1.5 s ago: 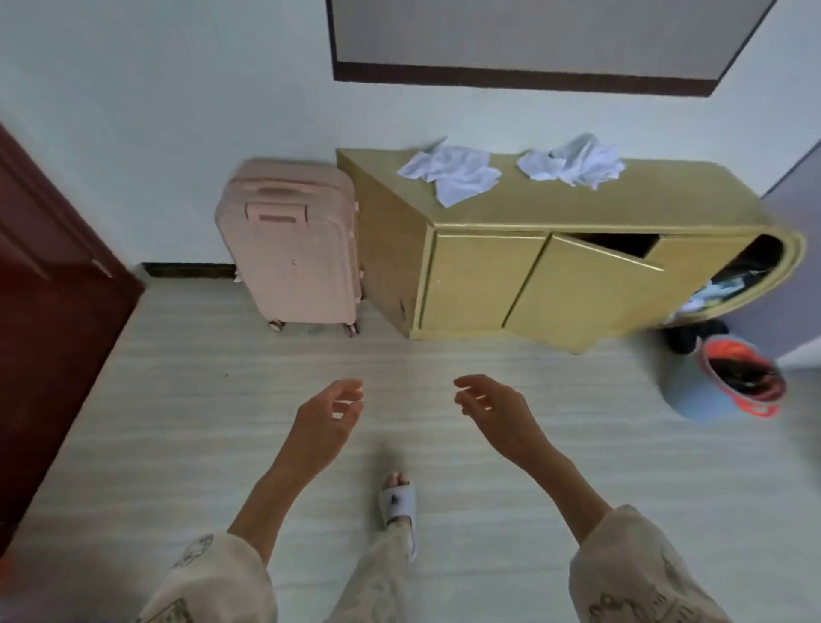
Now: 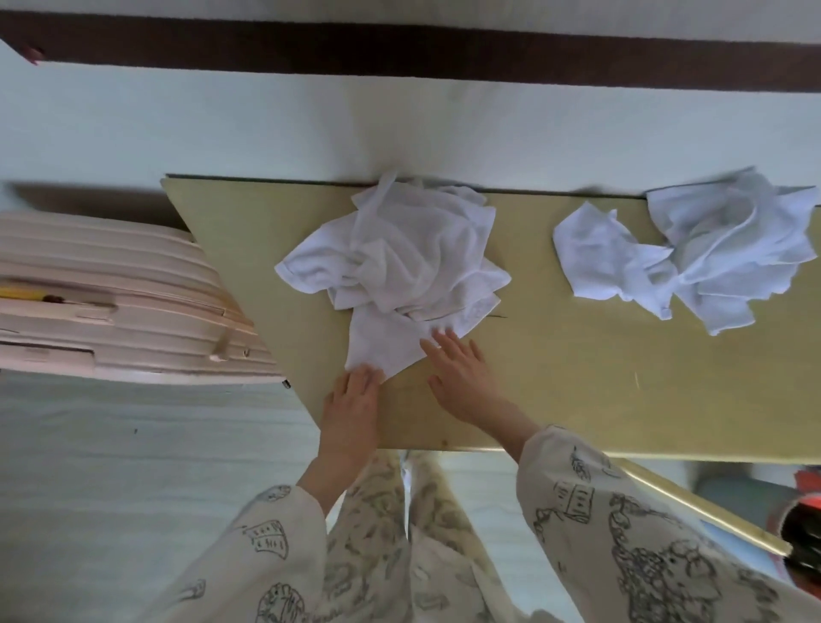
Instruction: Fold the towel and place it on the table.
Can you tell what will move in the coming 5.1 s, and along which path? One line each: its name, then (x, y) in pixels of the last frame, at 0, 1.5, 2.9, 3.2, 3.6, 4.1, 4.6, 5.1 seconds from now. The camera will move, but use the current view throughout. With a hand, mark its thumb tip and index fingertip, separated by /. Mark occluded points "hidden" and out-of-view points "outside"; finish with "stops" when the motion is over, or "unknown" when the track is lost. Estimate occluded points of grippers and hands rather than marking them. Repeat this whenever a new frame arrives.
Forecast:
small white towel: (404, 308) (671, 301) (635, 334) (634, 335) (680, 321) (626, 331) (624, 330) (633, 330)
left hand: (358, 442)/(374, 394) (482, 192)/(505, 168) (490, 337)/(490, 334) (489, 345)/(479, 338) (516, 275)/(520, 271) (478, 345)/(476, 344) (482, 342)/(477, 343) (486, 335)/(468, 340)
right hand: (433, 372)/(423, 333) (716, 264)/(704, 269) (637, 379)/(635, 379) (640, 373)/(642, 368) (675, 332)/(671, 324) (637, 373)/(644, 376) (640, 372)/(638, 369) (650, 370)/(664, 366)

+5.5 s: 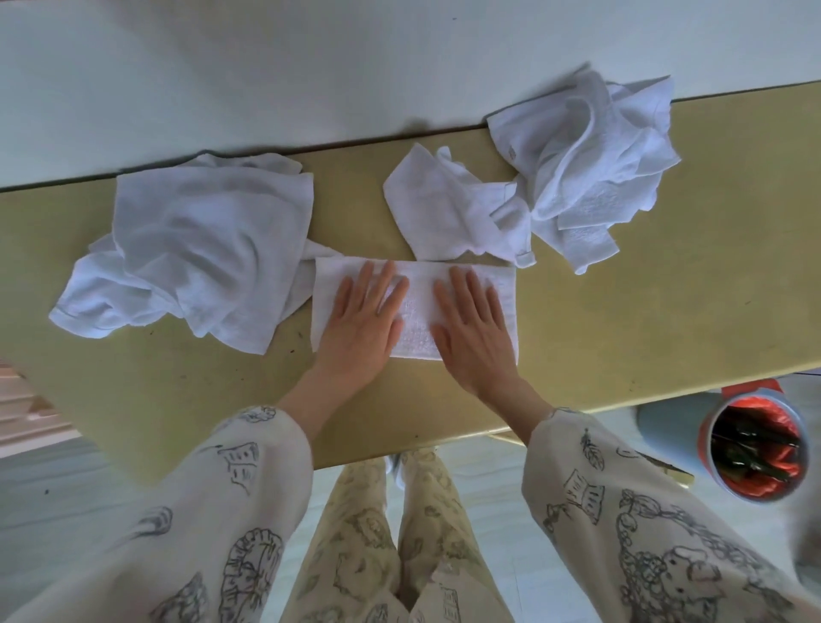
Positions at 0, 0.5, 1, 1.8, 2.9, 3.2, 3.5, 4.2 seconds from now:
small white towel: (416, 308) (418, 345) (406, 347) (422, 342) (454, 350) (456, 350) (460, 351) (488, 350)
left hand: (396, 317)/(398, 285) (400, 343)/(402, 304) (348, 324)/(349, 295) (353, 339)/(343, 332) (390, 338)/(398, 314) (400, 352)/(405, 348) (402, 363)/(395, 365) (426, 342)/(445, 342)
right hand: (436, 325)/(442, 287) (437, 328)/(444, 296) (441, 334)/(455, 290) (415, 401)/(402, 356) (476, 379)/(486, 350) (473, 378)/(478, 368) (478, 371)/(479, 371) (525, 352)/(529, 344)

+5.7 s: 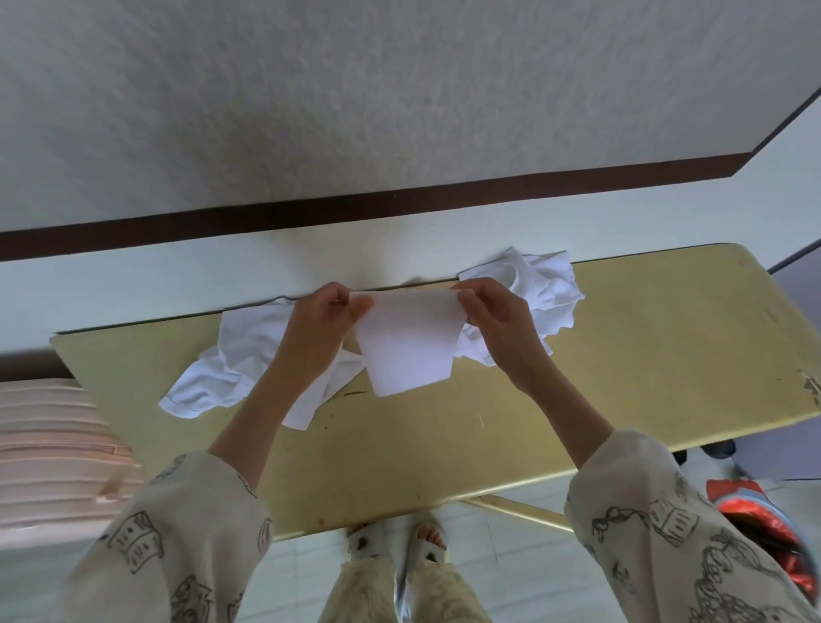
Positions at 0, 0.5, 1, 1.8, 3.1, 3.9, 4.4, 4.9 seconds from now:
small white towel: (409, 338) (414, 434) (413, 428) (412, 419) (410, 449) outside hidden hidden
left hand: (370, 295)/(362, 313) (384, 444)/(390, 451) (384, 409)/(383, 412) (369, 405)/(360, 411) (384, 435)/(381, 416) outside unknown
right hand: (461, 293)/(451, 296) (455, 433)/(447, 432) (440, 399)/(442, 396) (440, 384)/(448, 374) (411, 427)/(404, 404) outside/(258, 603) unknown

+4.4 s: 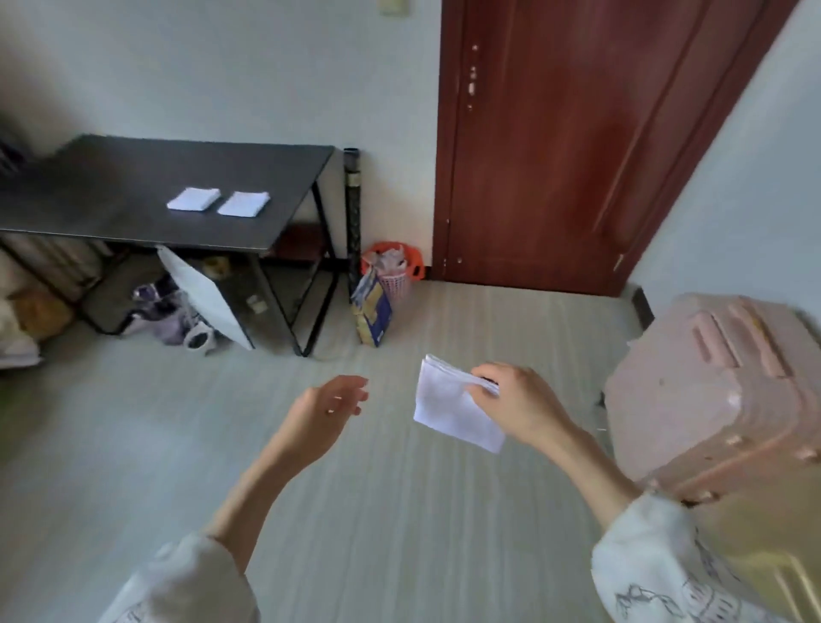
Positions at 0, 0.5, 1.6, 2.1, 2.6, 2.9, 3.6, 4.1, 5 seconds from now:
small white towel: (455, 405) (213, 251) (201, 147) (222, 171) (225, 178) (225, 178) (226, 178) (221, 163) hidden
left hand: (354, 390)/(367, 385) (154, 312)/(165, 305) (204, 177)/(206, 180) (218, 200)/(223, 204) (219, 205)/(224, 210) (220, 206)/(223, 209) (227, 211)/(237, 194) (268, 190)/(280, 182) (597, 384)/(618, 391)
right hand: (474, 384)/(482, 400) (255, 249)/(252, 250) (228, 157)/(230, 162) (246, 181)/(248, 186) (250, 189)/(253, 194) (251, 191)/(256, 195) (243, 206)/(250, 193) (290, 191)/(302, 187) (644, 448)/(664, 449)

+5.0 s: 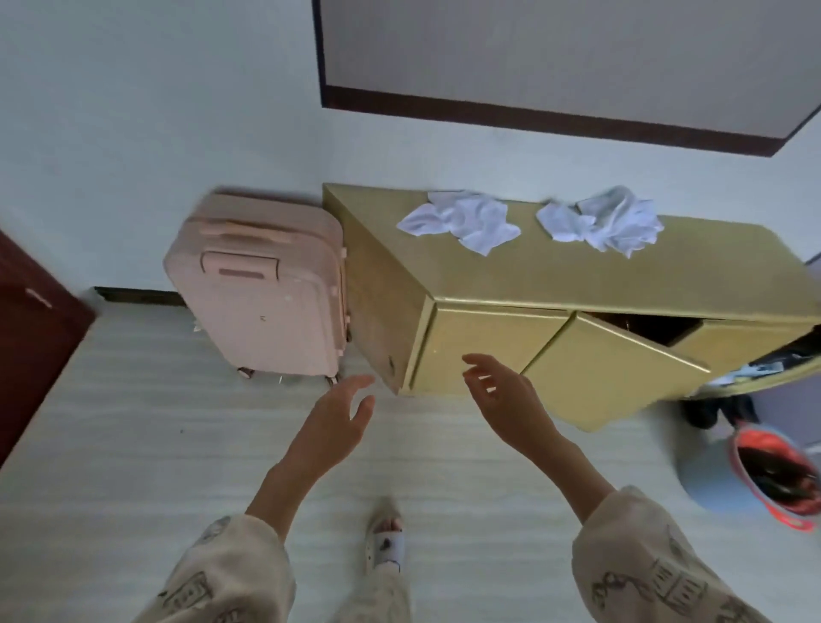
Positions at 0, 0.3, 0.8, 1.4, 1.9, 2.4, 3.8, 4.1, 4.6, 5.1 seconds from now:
small white towel: (472, 220) (472, 220) (472, 220) (472, 209) (539, 175) (572, 182) (551, 289) stops
left hand: (371, 395)/(374, 374) (440, 301)/(446, 294) (464, 255)/(463, 252) (480, 219)/(479, 212) (505, 146)/(503, 147) (547, 133)/(543, 137) (519, 250)/(511, 253) (519, 250)/(515, 251) stops
right hand: (467, 375)/(459, 357) (503, 281)/(498, 274) (492, 252)/(488, 248) (491, 217)/(491, 223) (587, 124)/(581, 129) (652, 131)/(641, 138) (595, 250)/(593, 258) stops

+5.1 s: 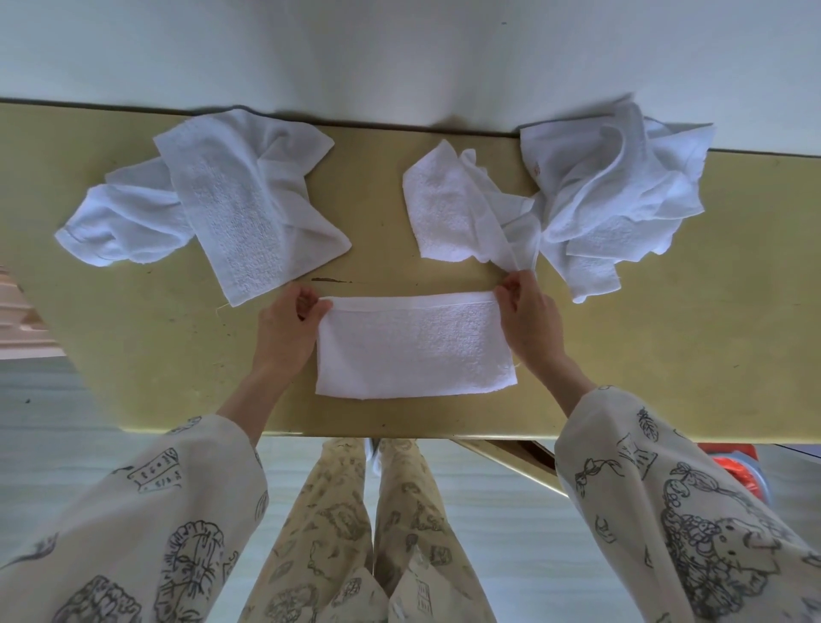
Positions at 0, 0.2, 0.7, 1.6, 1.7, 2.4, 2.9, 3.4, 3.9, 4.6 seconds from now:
small white towel: (414, 346) (414, 344) (423, 343) (408, 346) (410, 346) (392, 343) (443, 345) (443, 342) (453, 348) (442, 345)
left hand: (326, 297)/(320, 300) (327, 296)/(321, 300) (353, 333)/(351, 313) (351, 337)/(350, 307) (317, 332)/(300, 318) (313, 324)/(294, 303) (449, 328)/(445, 303) (479, 345)/(482, 321) (421, 341)/(442, 323) (435, 387)/(425, 314)
right hand: (503, 283)/(506, 287) (502, 283)/(510, 278) (512, 292)/(513, 278) (437, 341)/(456, 297) (416, 340)/(428, 298) (374, 343)/(393, 301) (504, 358)/(489, 349) (505, 361)/(492, 357) (488, 355)/(490, 352) (457, 348)/(472, 311)

